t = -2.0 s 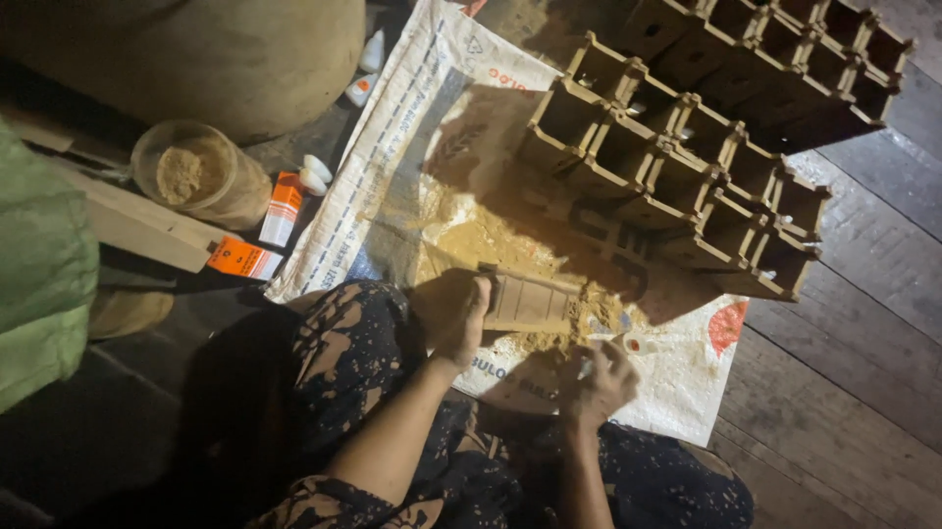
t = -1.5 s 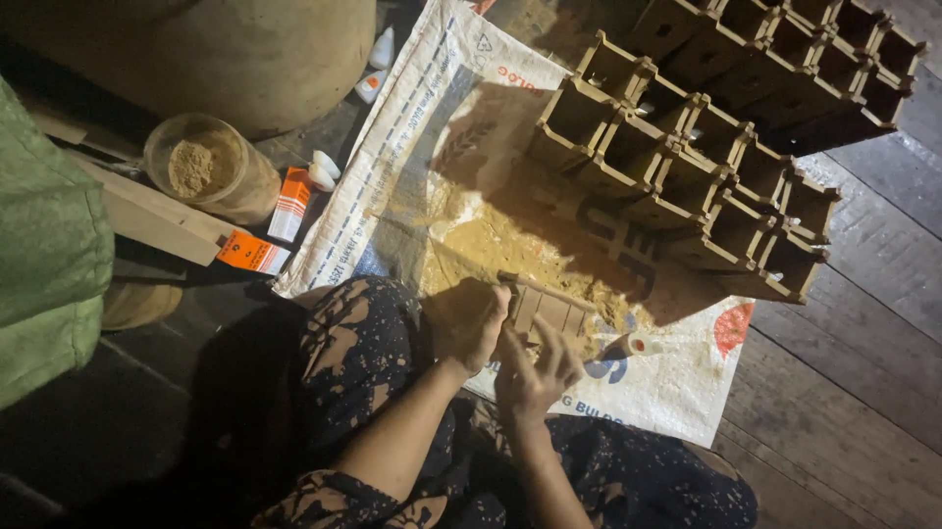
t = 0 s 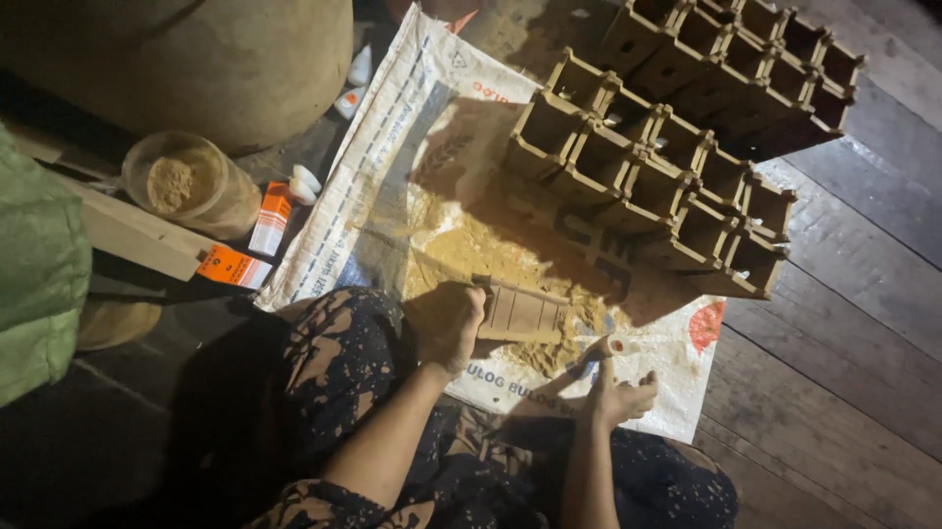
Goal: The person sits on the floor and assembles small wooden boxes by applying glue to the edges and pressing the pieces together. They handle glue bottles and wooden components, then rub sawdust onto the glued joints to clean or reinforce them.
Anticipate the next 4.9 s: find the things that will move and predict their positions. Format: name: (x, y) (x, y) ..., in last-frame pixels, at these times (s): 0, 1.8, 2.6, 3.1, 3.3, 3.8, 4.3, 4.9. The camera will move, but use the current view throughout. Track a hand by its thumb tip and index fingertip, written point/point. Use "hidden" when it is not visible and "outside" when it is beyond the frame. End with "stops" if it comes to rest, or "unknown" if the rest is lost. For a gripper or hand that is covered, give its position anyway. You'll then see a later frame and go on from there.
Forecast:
white glue bottle: (612, 347) (535, 352) (502, 364) (501, 365) (499, 364) (500, 365) (506, 367) (517, 368)
left hand: (421, 286)/(433, 300) (476, 284)/(480, 305) (457, 281)/(466, 303) (451, 280)/(459, 298) (451, 283)/(453, 303) (473, 285)/(471, 320) (436, 285)/(440, 298) (453, 282)/(461, 298)
right hand: (608, 353)/(649, 369) (529, 368)/(540, 357) (505, 371)/(509, 355) (502, 370)/(506, 354) (502, 371)/(505, 355) (501, 371)/(506, 354) (507, 372)/(511, 356) (517, 372)/(522, 358)

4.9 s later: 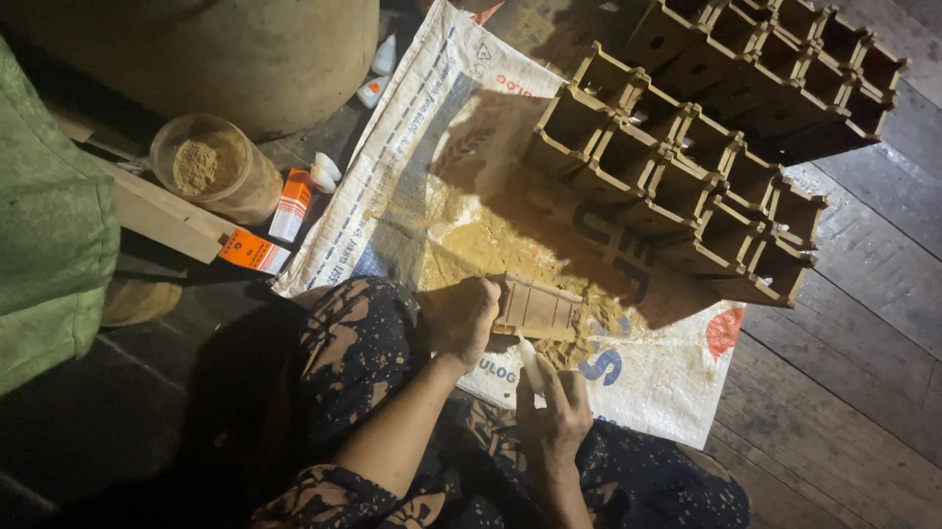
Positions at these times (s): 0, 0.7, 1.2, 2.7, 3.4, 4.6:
white glue bottle: (531, 367) (543, 369) (552, 369) (574, 369) (615, 361) (646, 367)
left hand: (469, 277)/(477, 294) (457, 277)/(465, 300) (433, 283)/(448, 294) (462, 276)/(466, 298) (501, 287)/(488, 314) (514, 331)/(507, 325)
right hand: (530, 371)/(536, 358) (539, 370)/(549, 356) (547, 369)/(556, 358) (569, 367)/(582, 364) (610, 365)/(620, 364) (640, 373)/(655, 369)

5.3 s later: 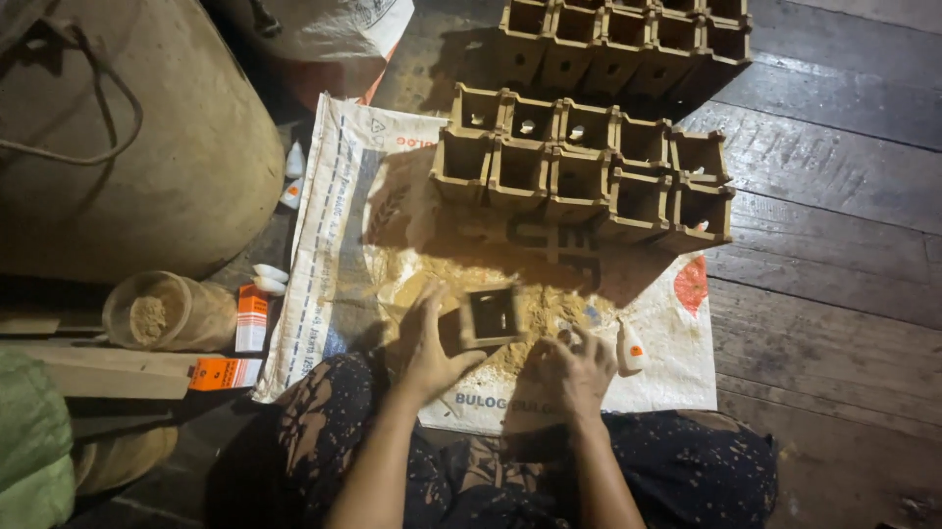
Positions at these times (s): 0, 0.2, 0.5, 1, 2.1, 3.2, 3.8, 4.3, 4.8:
small wooden box: (490, 317) (504, 314) (495, 316) (489, 345) stops
left hand: (485, 357)/(448, 290) (495, 360)/(470, 292) (497, 366)/(464, 279) (466, 386)/(469, 304) (484, 389)/(472, 300) (480, 388)/(475, 305) (481, 384)/(471, 305) (484, 384)/(474, 314) (486, 377)/(484, 318)
right hand: (545, 363)/(548, 342) (541, 363)/(542, 356) (542, 354)/(537, 347) (540, 339)/(543, 332) (519, 327)/(530, 314) (522, 325)/(529, 315) (528, 309)/(533, 304) (557, 329)/(553, 326) (504, 321)/(502, 322)

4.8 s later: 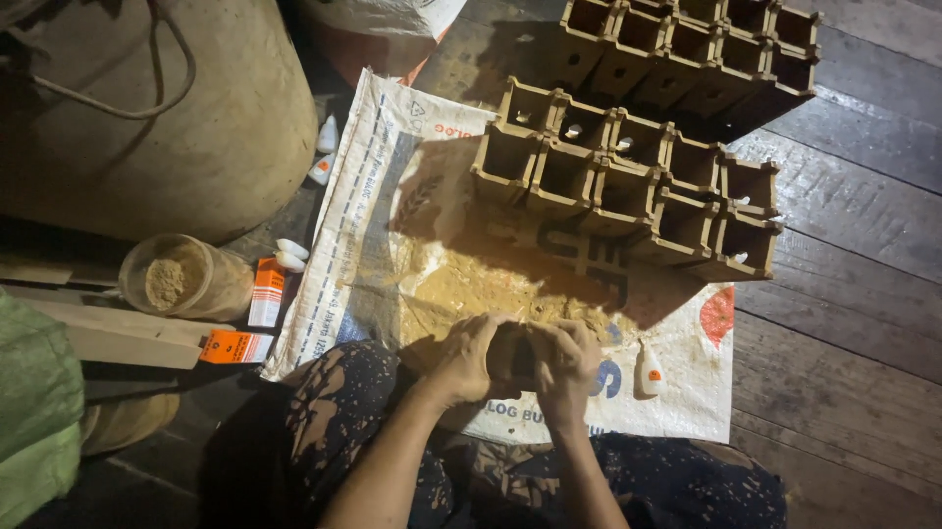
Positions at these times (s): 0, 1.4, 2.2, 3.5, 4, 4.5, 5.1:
small wooden box: (514, 356) (513, 351) (501, 326) (504, 327) (510, 328) stops
left hand: (504, 384)/(509, 323) (468, 378)/(506, 305) (496, 367)/(487, 287) (506, 369)/(487, 281) (505, 367)/(492, 292) (501, 365)/(494, 291) (494, 368)/(492, 296)
right hand: (534, 331)/(532, 332) (541, 345)/(541, 334) (543, 358)/(549, 355) (559, 363)/(558, 357) (536, 353)/(533, 358) (545, 362)/(548, 354) (575, 386)/(565, 379)

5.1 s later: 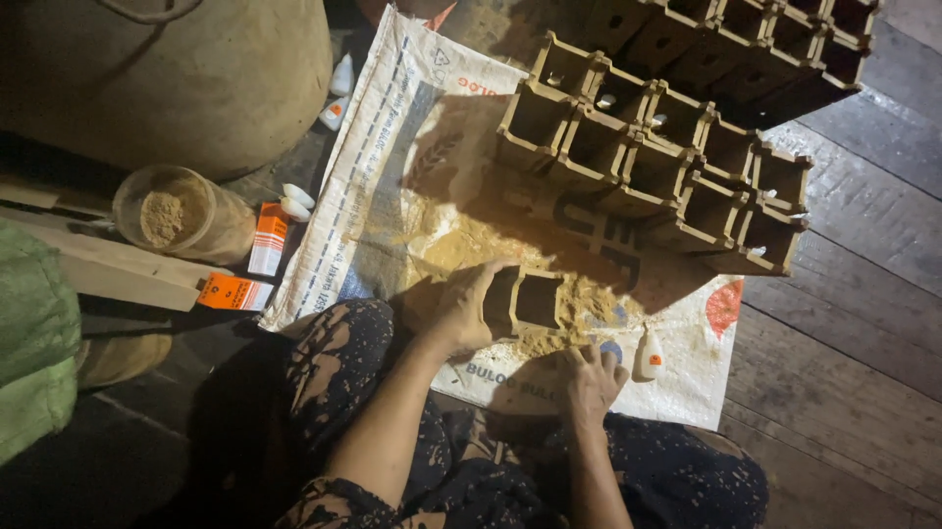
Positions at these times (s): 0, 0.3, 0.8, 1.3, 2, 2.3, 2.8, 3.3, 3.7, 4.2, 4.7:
right hand: (576, 363)/(566, 355) (570, 338)/(571, 341) (527, 327)/(514, 318) (524, 339)/(515, 330) (560, 342)/(558, 334) (568, 373)/(561, 358) (570, 385)/(558, 345) (563, 338)/(566, 335) (571, 340)/(557, 324) (568, 346)/(557, 326) (624, 344)/(635, 333)

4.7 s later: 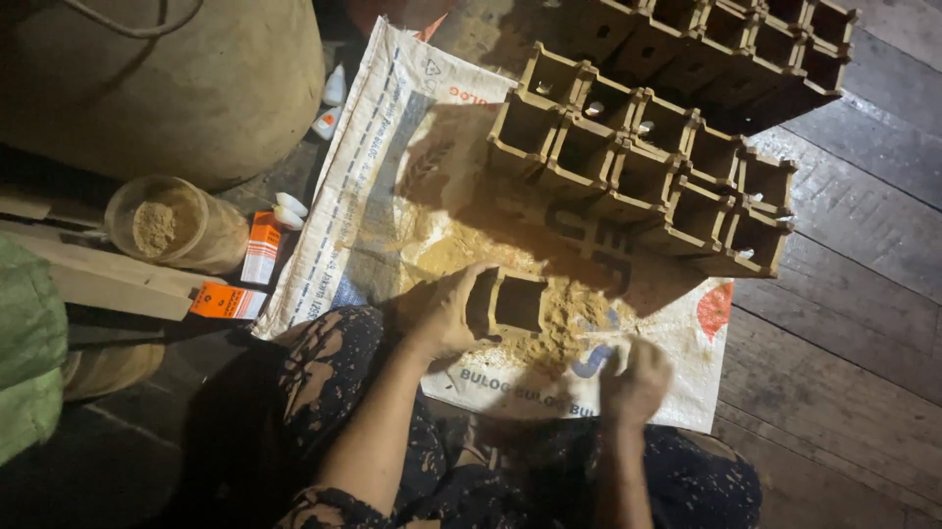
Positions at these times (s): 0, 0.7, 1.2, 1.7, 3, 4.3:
white glue bottle: (637, 350) (626, 363) (574, 366) (571, 368) (565, 370) (573, 311)
right hand: (616, 347)/(626, 336) (608, 365)/(630, 351) (564, 369)/(580, 354) (562, 366)/(574, 352) (558, 365)/(564, 352) (566, 308)/(579, 296)

